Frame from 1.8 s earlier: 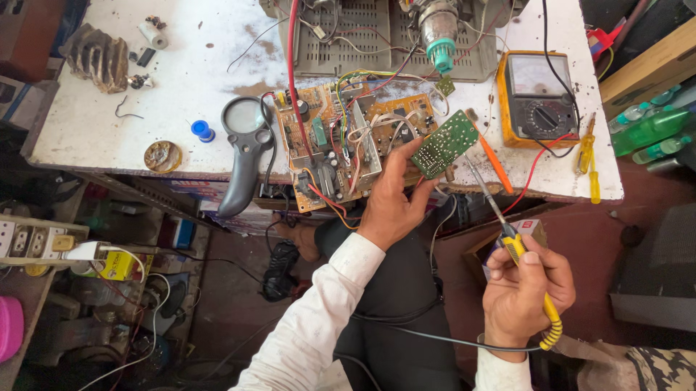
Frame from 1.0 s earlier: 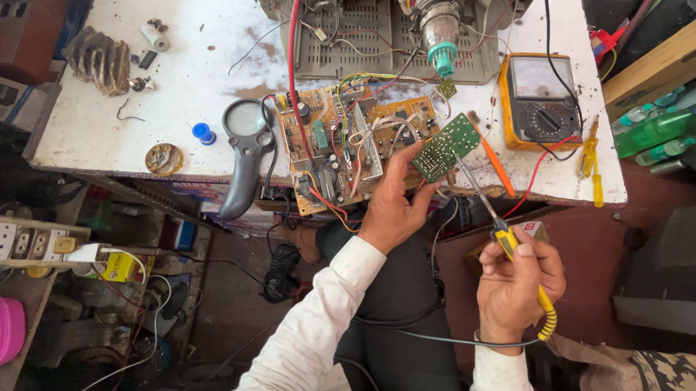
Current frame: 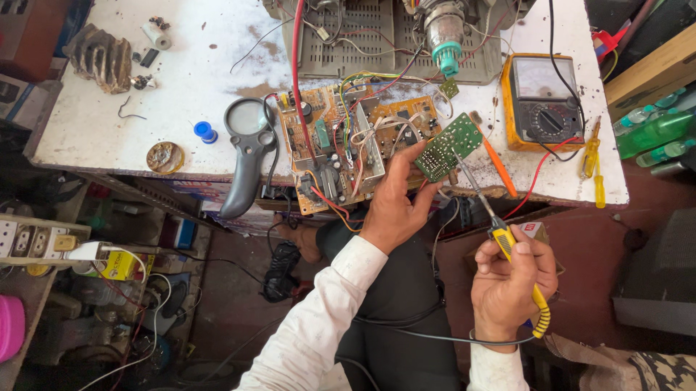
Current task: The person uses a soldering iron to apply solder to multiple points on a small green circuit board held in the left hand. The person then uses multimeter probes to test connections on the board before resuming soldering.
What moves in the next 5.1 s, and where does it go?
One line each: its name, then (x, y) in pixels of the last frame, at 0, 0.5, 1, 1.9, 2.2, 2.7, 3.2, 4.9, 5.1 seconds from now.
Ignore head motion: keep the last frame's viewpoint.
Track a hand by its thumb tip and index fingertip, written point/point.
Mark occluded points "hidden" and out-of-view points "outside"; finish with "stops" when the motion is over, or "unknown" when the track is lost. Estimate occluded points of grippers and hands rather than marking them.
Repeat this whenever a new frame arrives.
yellow soldering iron: (505, 240) (506, 240) (506, 239) (503, 238) (503, 237) (528, 249) (433, 268) (74, 128) (74, 128)
small green circuit board: (449, 147) (448, 147) (447, 147) (442, 147) (443, 147) (446, 152) (463, 178) stops
orange-handled brush: (497, 162) (497, 162) (497, 162) (497, 162) (497, 162) (497, 162) (497, 162) (465, 156) (506, 164)
left hand: (435, 183)/(420, 143) (436, 183)/(420, 142) (435, 183)/(419, 143) (434, 184)/(418, 143) (436, 183)/(418, 143) (437, 184)/(420, 141) (394, 271)/(398, 243) (373, 270)/(385, 250) (425, 210)/(453, 170)
right hand: (523, 245)/(513, 234) (524, 246)/(517, 235) (524, 245)/(515, 234) (520, 242)/(511, 232) (521, 241)/(512, 231) (547, 257)/(541, 239) (416, 291)/(427, 278) (469, 167)/(473, 168) (502, 175)/(513, 177)

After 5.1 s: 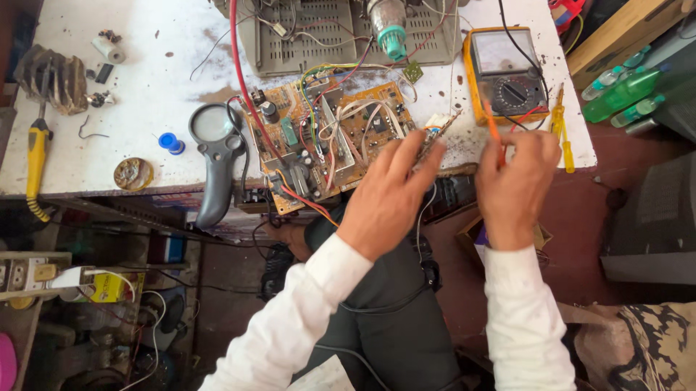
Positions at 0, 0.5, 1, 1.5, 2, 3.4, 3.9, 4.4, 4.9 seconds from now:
small green circuit board: (437, 133) (450, 119) (438, 122) (434, 127) (424, 125) (424, 124) (424, 127) (447, 123) (460, 124)
orange-handled brush: (495, 133) (485, 168) (444, 171) (433, 172) (420, 160) (443, 149) (434, 166) (425, 166) (561, 155)
left hand: (416, 183)/(439, 140) (434, 165)/(417, 112) (418, 165)/(413, 119) (412, 166)/(410, 117) (414, 165)/(406, 115) (408, 165)/(409, 117) (410, 166)/(410, 115) (402, 163)/(404, 116) (416, 162)/(407, 112)
right hand: (491, 143)/(502, 145) (488, 183)/(493, 166) (466, 166)/(470, 185) (453, 173)/(456, 181) (437, 157)/(441, 168) (459, 158)/(461, 154) (455, 159)/(463, 167) (453, 163)/(459, 178) (559, 173)/(571, 154)

